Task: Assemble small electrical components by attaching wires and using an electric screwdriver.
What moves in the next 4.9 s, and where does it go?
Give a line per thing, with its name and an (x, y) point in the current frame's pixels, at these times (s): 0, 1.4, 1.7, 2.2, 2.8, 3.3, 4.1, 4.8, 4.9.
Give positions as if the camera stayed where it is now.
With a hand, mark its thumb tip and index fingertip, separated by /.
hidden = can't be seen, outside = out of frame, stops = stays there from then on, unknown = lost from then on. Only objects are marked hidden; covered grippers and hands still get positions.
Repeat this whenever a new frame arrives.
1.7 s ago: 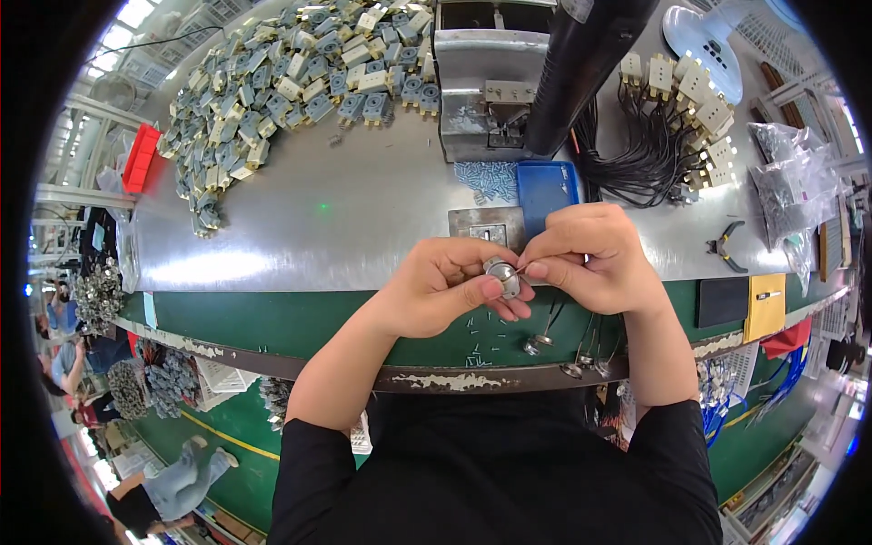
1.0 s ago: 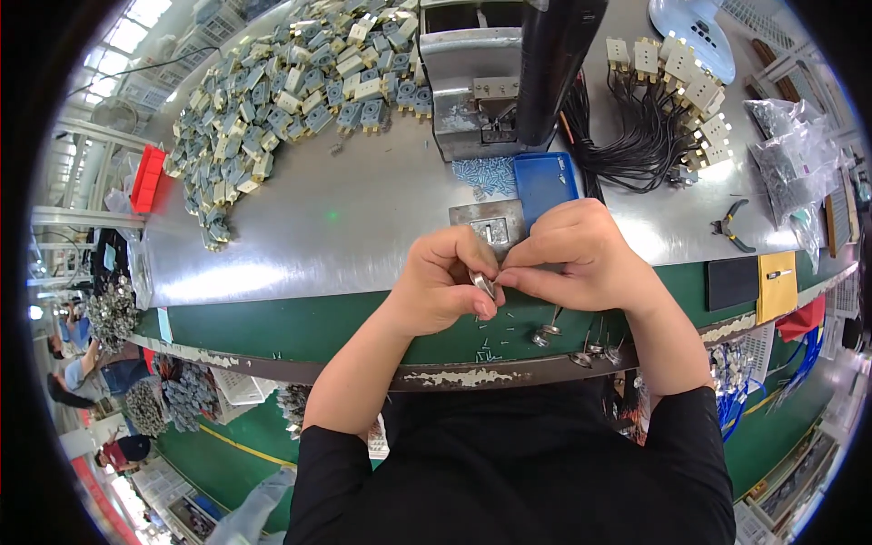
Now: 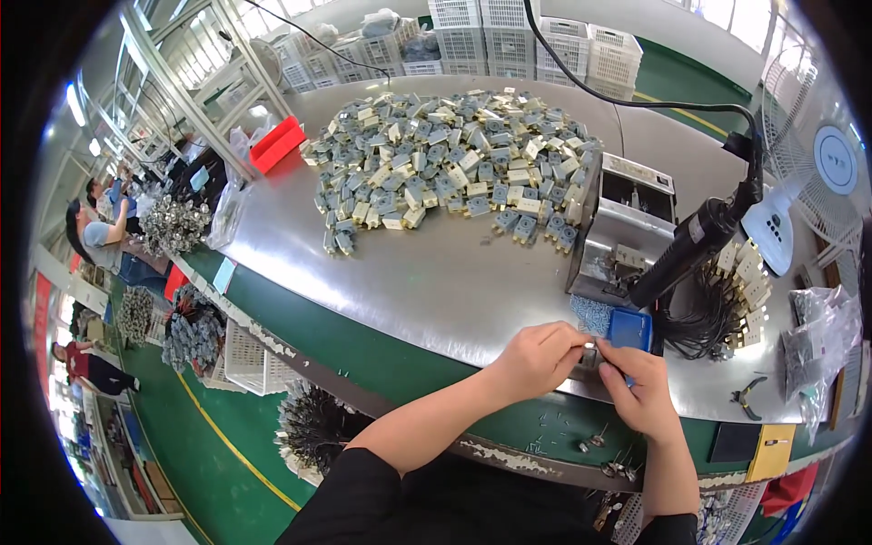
round metal capsule with black wire: (589, 356) (626, 351) (646, 357) (634, 371) (638, 354) (624, 358) (632, 369) stops
grey and cream thermostat housing: (345, 241) (345, 241) (345, 241) (353, 236) (500, 318) (561, 355) (572, 355) stops
left hand: (577, 344)/(581, 341) (497, 267)/(489, 248) (349, 256)/(327, 231) (359, 253)/(352, 233) (488, 338)/(496, 301) (552, 371)/(565, 339) (574, 359)/(582, 345) (571, 324)/(574, 315) (573, 317)/(575, 307)
right hand: (603, 371)/(598, 341) (635, 361)/(630, 330) (648, 358)/(638, 338) (635, 369)/(636, 354) (637, 348)/(644, 341) (634, 358)/(636, 347) (643, 366)/(639, 354) stops

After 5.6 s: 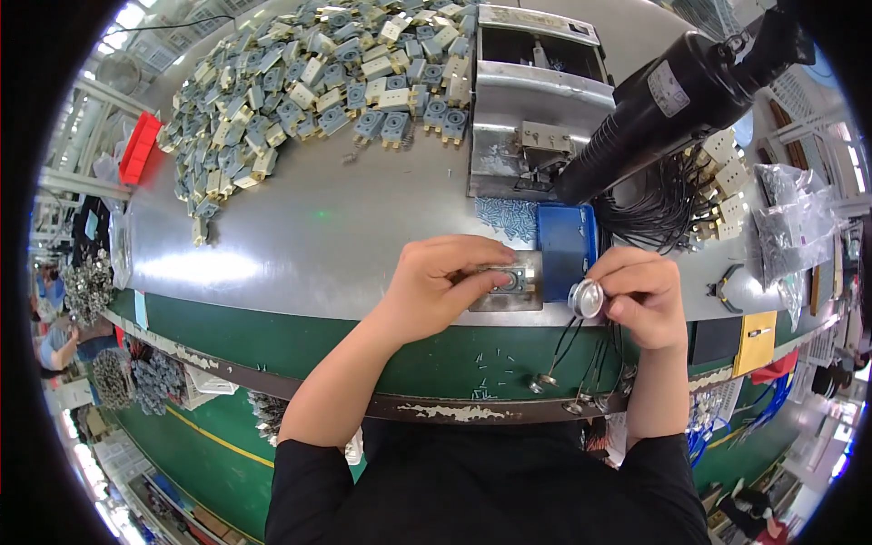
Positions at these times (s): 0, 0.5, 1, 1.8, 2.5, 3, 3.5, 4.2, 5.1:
round metal capsule with black wire: (586, 298) (598, 269) (542, 273) (506, 272) (510, 277) (517, 281) (512, 278) stops
left hand: (495, 275)/(507, 259) (502, 290)/(505, 272) (502, 290)/(508, 267) (506, 288)/(514, 255) (514, 294)/(518, 261) (511, 300)/(519, 269) (512, 298)/(520, 268) stops
right hand: (600, 314)/(590, 297) (608, 282)/(592, 267) (573, 286)/(565, 270) (549, 275)/(539, 263) (557, 284)/(542, 273) (546, 280)/(541, 269) (552, 264)/(542, 256) (544, 264)/(535, 241) (541, 270)/(514, 216)

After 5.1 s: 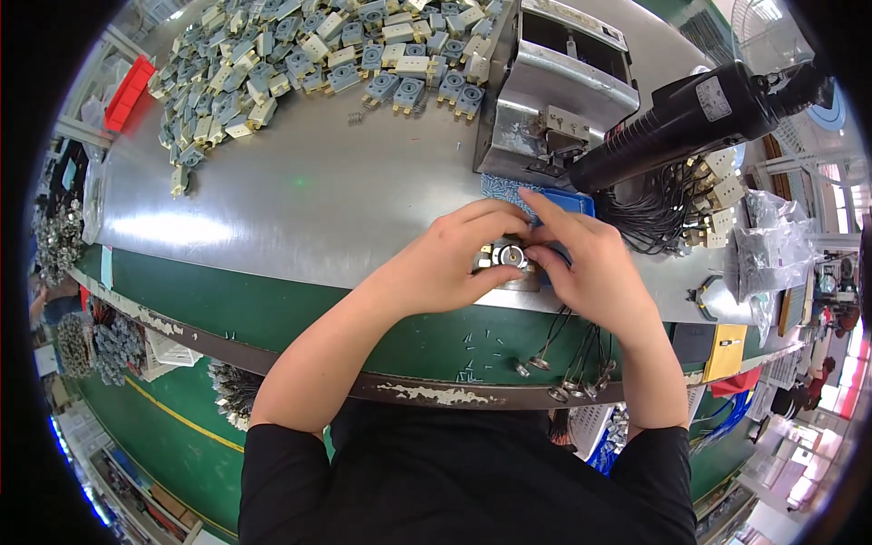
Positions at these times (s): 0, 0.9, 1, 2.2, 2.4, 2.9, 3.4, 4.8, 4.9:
black electric screwdriver: (679, 123) (704, 81) (707, 75) (680, 158) (673, 172) (671, 187) (668, 193) (703, 149) (701, 121)
right hand: (542, 253)/(525, 195) (785, 116)/(644, 15) (792, 121)/(653, 8) (785, 201)/(610, 81) (770, 227)/(607, 93) (761, 240)/(620, 96) (763, 247)/(619, 100) (819, 230)/(694, 42) (815, 216)/(700, 34)

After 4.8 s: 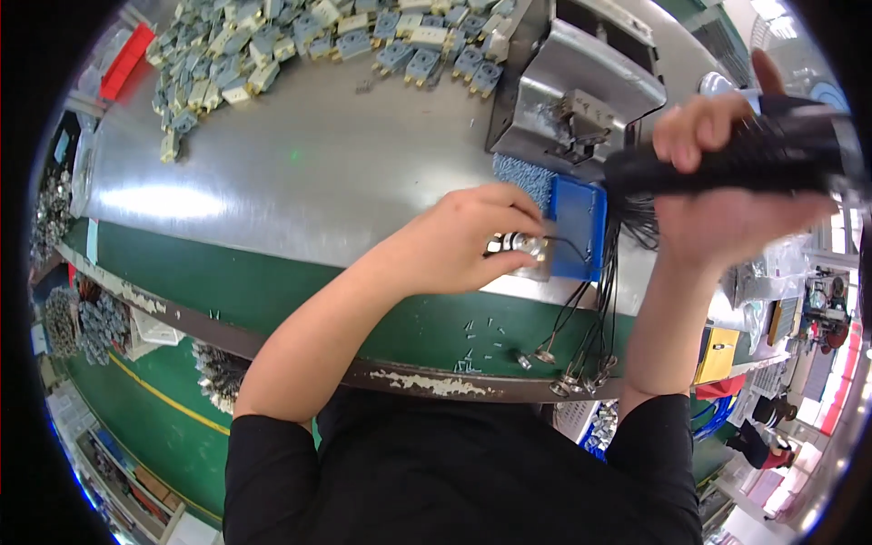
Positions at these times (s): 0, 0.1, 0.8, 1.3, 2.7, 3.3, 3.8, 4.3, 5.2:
round metal capsule with black wire: (525, 244) (524, 244) (518, 246) (518, 245) (511, 243) (506, 239) (526, 244) (529, 274) (501, 226)
grey and cream thermostat housing: (515, 245) (514, 245) (509, 246) (508, 246) (504, 245) (501, 243) (514, 245) (511, 278) (492, 225)
black electric screwdriver: (736, 154) (734, 126) (717, 72) (710, 82) (661, 198) (655, 210) (683, 131) (709, 122) (709, 122)
left hand: (523, 262)/(538, 236) (519, 262)/(535, 236) (518, 266)/(535, 236) (520, 265)/(532, 234) (530, 266)/(536, 233) (526, 268)/(532, 241) (527, 268)/(539, 234) (516, 282)/(519, 262) (472, 222)/(476, 189)
right hand: (838, 250)/(732, 49) (833, 236)/(739, 42) (793, 100)/(690, 17) (789, 106)/(677, 29) (749, 312)/(594, 126) (723, 314)/(572, 101) (730, 139)/(656, 57) (573, 275)/(574, 242) (507, 274)/(515, 238)

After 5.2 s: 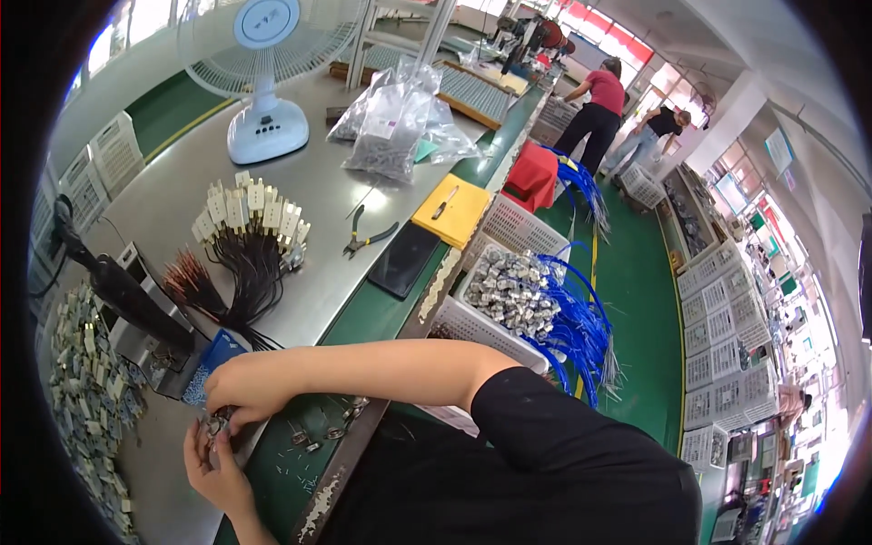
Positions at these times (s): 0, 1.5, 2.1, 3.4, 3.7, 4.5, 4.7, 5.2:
round metal capsule with black wire: hidden hidden hidden (213, 453) (223, 445) (226, 413) (223, 422) (229, 434)
left hand: (215, 434)/(201, 419) (322, 458)/(310, 438) (315, 455)/(304, 443) (219, 449)/(212, 449) (225, 451)/(222, 448) (222, 425)/(218, 413) (224, 430)/(222, 412) (228, 440)/(228, 414)
right hand: (242, 434)/(225, 416) (263, 223)/(291, 223) (276, 241)/(286, 223) (231, 428)/(222, 424) (239, 436)/(231, 434) (251, 388)/(242, 386) (235, 405)/(230, 405) (234, 422)/(226, 419)

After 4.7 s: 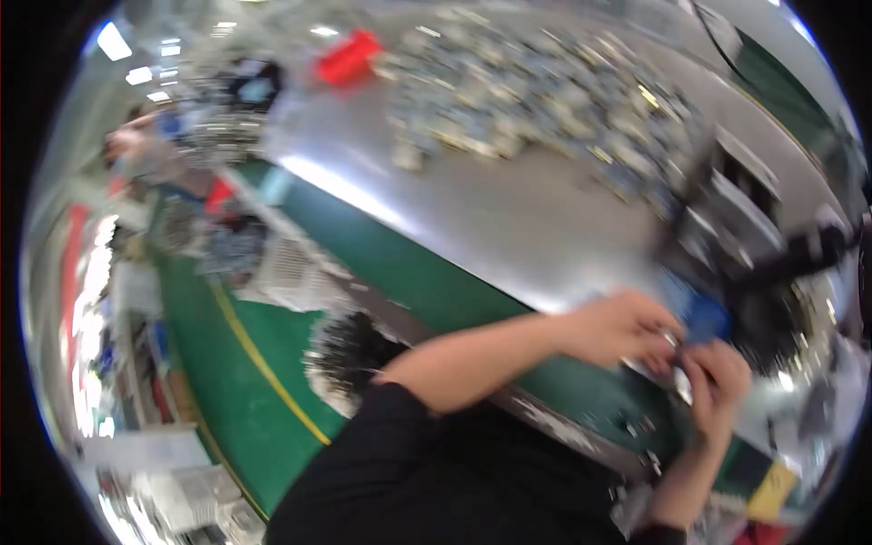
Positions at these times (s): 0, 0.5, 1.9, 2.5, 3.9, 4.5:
round metal capsule with black wire: (669, 343) (666, 361) (652, 377) (656, 355) (740, 365) (733, 372)
grey and cream thermostat housing: (407, 157) (407, 157) (407, 157) (407, 157) (414, 156) (583, 265)
left hand: (666, 350)/(678, 342) (662, 360)/(680, 355) (646, 375)/(658, 377) (654, 335)/(658, 338) (422, 164)/(400, 147) (558, 257)/(573, 224)
right hand: (688, 362)/(689, 357) (681, 371)/(686, 365) (671, 358)/(671, 350) (666, 377)/(670, 329) (716, 363)/(726, 346) (708, 367)/(716, 353)

